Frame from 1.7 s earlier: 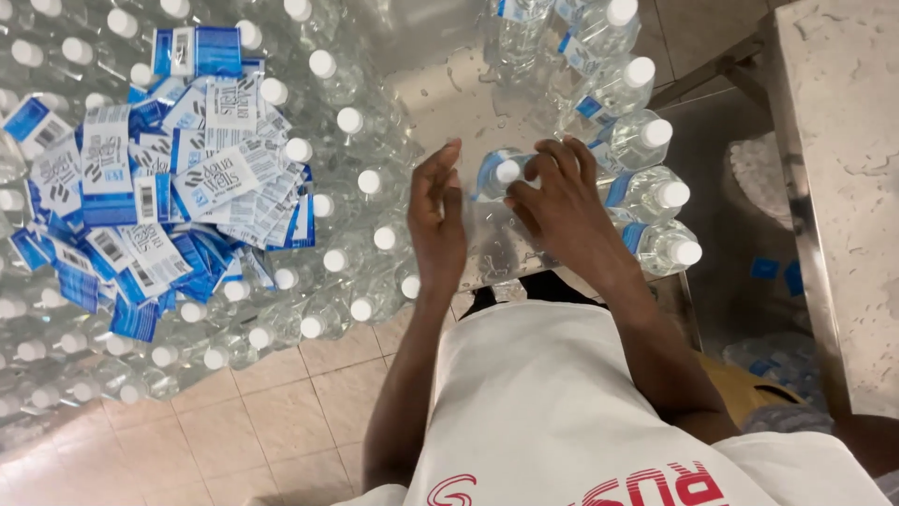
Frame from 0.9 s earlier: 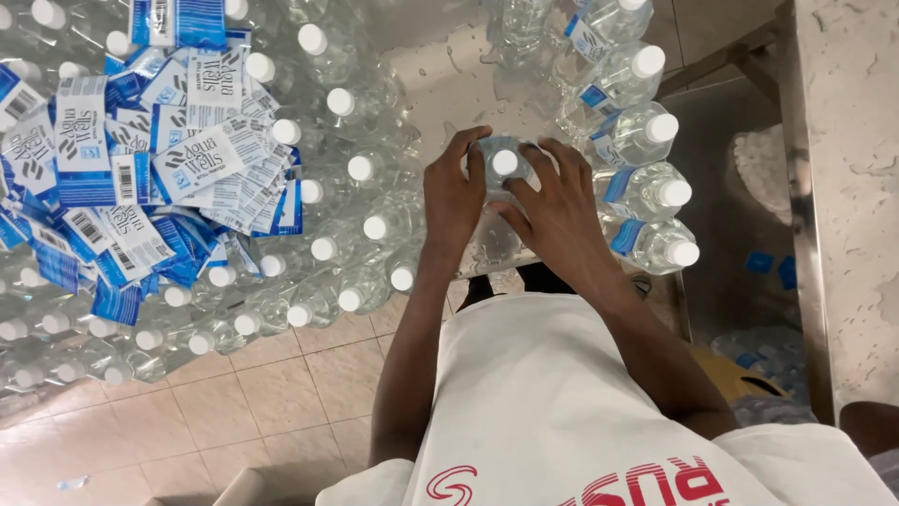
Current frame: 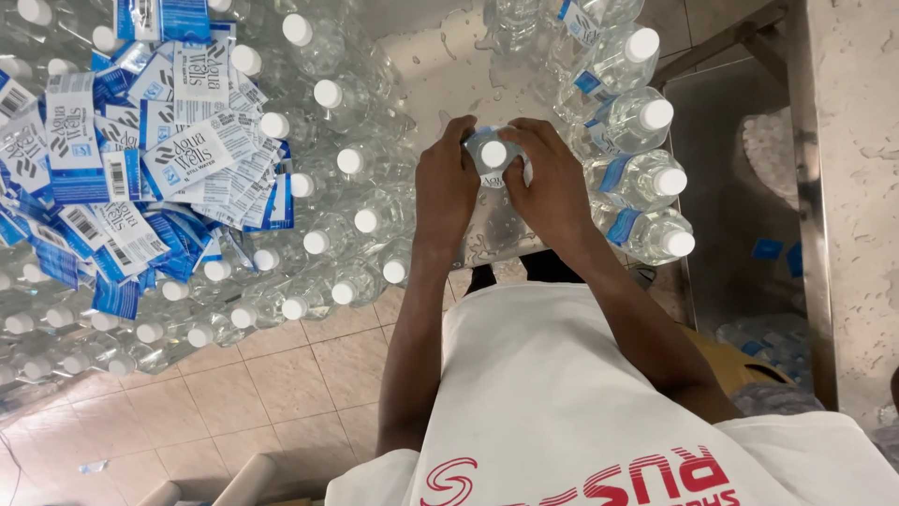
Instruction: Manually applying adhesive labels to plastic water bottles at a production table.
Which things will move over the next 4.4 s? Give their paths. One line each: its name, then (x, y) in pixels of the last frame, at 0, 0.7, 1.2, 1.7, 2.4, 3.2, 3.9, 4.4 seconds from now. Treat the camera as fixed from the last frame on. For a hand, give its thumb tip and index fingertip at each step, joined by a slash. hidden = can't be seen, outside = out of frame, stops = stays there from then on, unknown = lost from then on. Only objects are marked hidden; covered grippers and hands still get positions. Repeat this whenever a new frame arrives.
clear water bottle with white cap: (492, 166) (494, 165) (494, 158) (497, 146) (504, 163) (502, 168) (503, 175) (501, 177)
blue and white sleeve label: (490, 176) (488, 143) (491, 132) (496, 121) (505, 173) (505, 183) (502, 191) (481, 163)
left hand: (459, 152)/(473, 121) (474, 152)/(466, 119) (473, 145)/(481, 109) (477, 132)/(483, 107) (479, 130)/(495, 114) (466, 156)/(477, 122) (473, 177)/(477, 146) (469, 177)/(487, 136)
right hand: (516, 155)/(503, 135) (512, 165)/(510, 128) (523, 173)/(508, 124) (522, 157)/(513, 117) (534, 149)/(521, 118) (554, 153)/(518, 113) (526, 177)/(539, 143) (541, 171)/(537, 138)

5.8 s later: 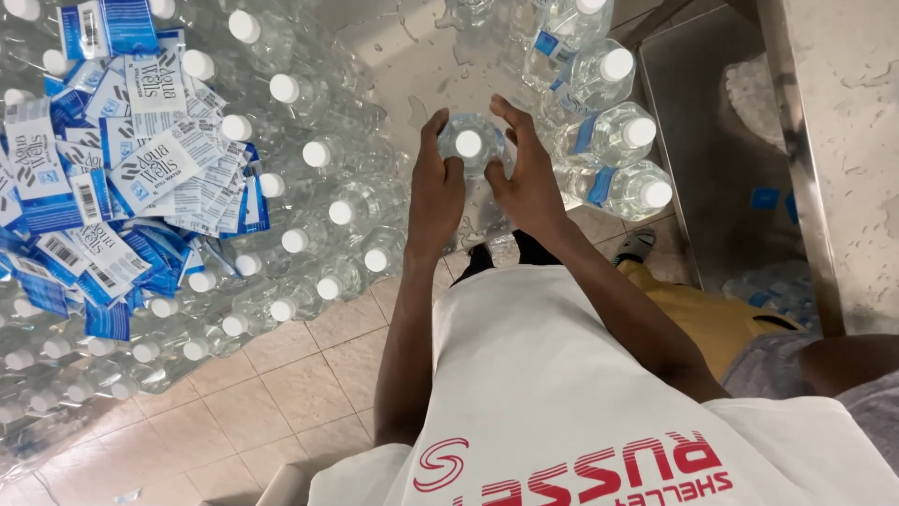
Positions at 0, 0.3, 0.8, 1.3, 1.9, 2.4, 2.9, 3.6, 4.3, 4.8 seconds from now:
blue and white sleeve label: (471, 163) (469, 128) (486, 146) (467, 121) (464, 120) hidden hidden (451, 165) (453, 156) (448, 164)
left hand: (447, 159)/(444, 112) (448, 163)/(449, 116) (437, 149)/(434, 117) (438, 141)/(447, 114) (432, 162)/(435, 127) (435, 162)/(433, 125) (421, 161)/(428, 137) (423, 164)/(427, 154) (450, 189)/(426, 159) (434, 179)/(427, 150)
right hand: (500, 161)/(494, 106) (494, 163)/(491, 127) (482, 157)/(488, 113) (487, 169)/(496, 122) (471, 182)/(491, 120) (469, 178)/(495, 125) (464, 183)/(488, 119) (463, 184)/(477, 140) (469, 177)/(485, 127) (465, 190)/(491, 119)

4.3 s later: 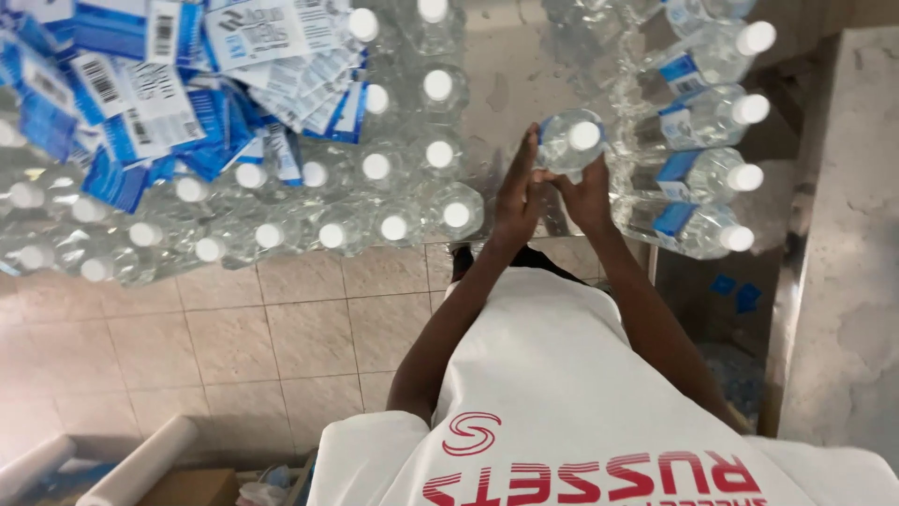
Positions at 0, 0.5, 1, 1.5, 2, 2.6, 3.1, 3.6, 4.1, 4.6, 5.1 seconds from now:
clear water bottle with white cap: (567, 145) (570, 145) (569, 146) (579, 142) (581, 140) (603, 137) (624, 138) (622, 131) (620, 132) (601, 142) (603, 156)
blue and white sleeve label: (545, 143) (546, 147) (551, 160) (566, 129) (572, 122) (595, 120) (661, 136) (649, 129) (651, 131) (640, 143) (643, 157)
left hand: (539, 173)/(534, 134) (528, 158)/(534, 127) (527, 147)/(535, 133) (524, 134)/(534, 129) (522, 135)/(532, 125) (545, 156)/(521, 108) (579, 161)/(537, 100) (582, 164)/(522, 103) (585, 179)/(527, 108) (526, 141)/(536, 124) (526, 142)/(531, 122)
right hand: (541, 171)/(575, 129) (542, 181)/(591, 123) (529, 182)/(571, 131) (538, 175)/(573, 122) (539, 172)/(574, 118) (548, 174)/(603, 117) (573, 159)/(600, 132) (546, 165)/(586, 121) (553, 169)/(586, 125) (561, 178)/(592, 120) (548, 191)/(599, 122)

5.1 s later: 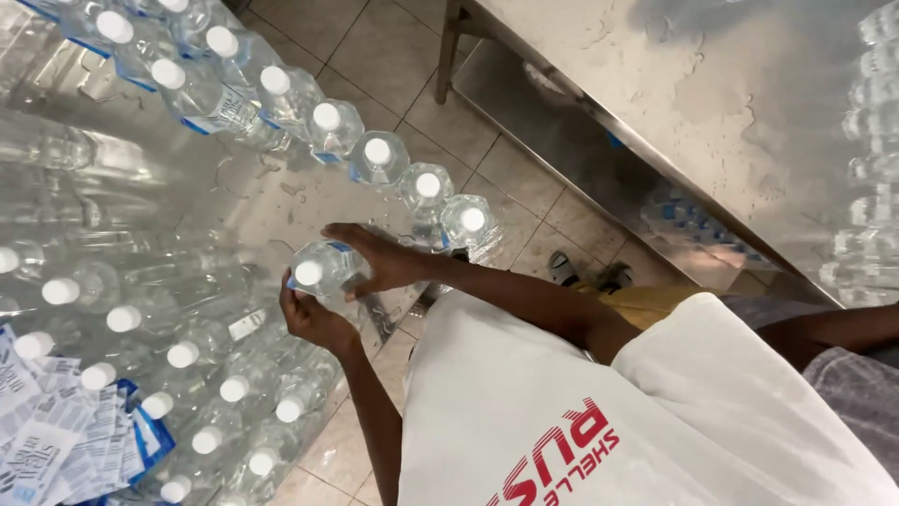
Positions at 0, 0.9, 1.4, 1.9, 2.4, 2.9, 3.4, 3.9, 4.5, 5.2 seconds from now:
clear water bottle with white cap: (326, 270) (328, 264) (290, 222) (252, 148) (256, 158) stops
blue and white sleeve label: (339, 253) (314, 284) (279, 241) (255, 163) stops
clear water bottle with white cap: (309, 385) (309, 385) (309, 385) (309, 385) (309, 385) (309, 385) (299, 386) (335, 325) (336, 317) (336, 317)
blue and white sleeve label: (39, 457) (39, 457) (39, 457) (39, 457) (39, 457) (39, 457) (39, 457) (12, 480) (297, 410) (388, 346)
left hand: (295, 293)/(285, 277) (317, 289)/(287, 281) (334, 226)/(285, 235) (297, 176)/(252, 177) (315, 201)/(273, 193) (362, 428)/(356, 393) outside (28, 480)/outside (301, 413)/(247, 391) (345, 337)/(388, 348)
right hand: (347, 301)/(322, 231) (352, 283)/(325, 223) (435, 358)/(411, 329) (449, 346)/(429, 314) (401, 358)/(381, 341) (225, 296)/(189, 286) (320, 433)/(280, 373) (337, 351)/(312, 291) (309, 432)/(270, 325) (350, 330)/(389, 325)

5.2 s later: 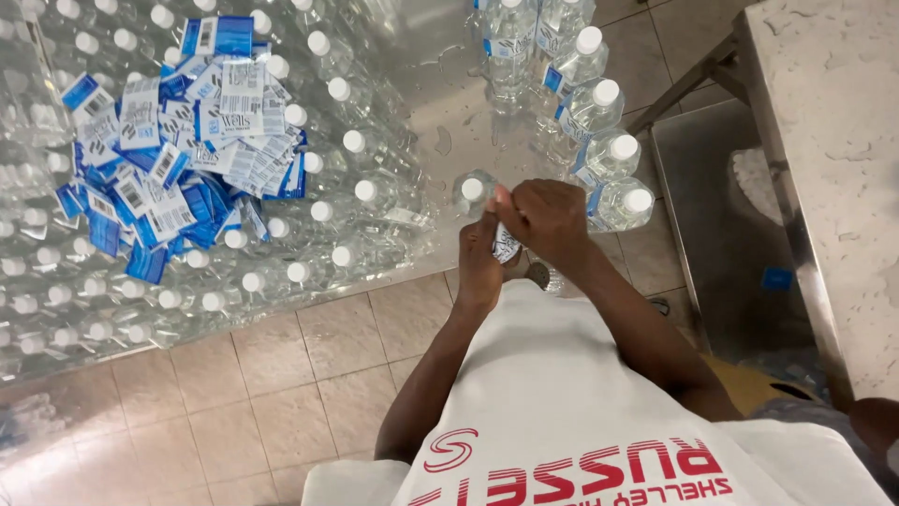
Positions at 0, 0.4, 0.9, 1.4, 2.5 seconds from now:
blue and white sleeve label: (504, 242) (501, 271) (495, 250) (463, 248) (465, 171)
left hand: (481, 209)/(502, 244) (455, 223)/(479, 262) (463, 234)/(477, 211) (424, 216)/(439, 199) (450, 196)/(438, 198)
right hand: (494, 203)/(520, 225) (496, 265)/(499, 246) (498, 241)/(499, 235) (466, 230)/(472, 228) (474, 190)/(468, 200)

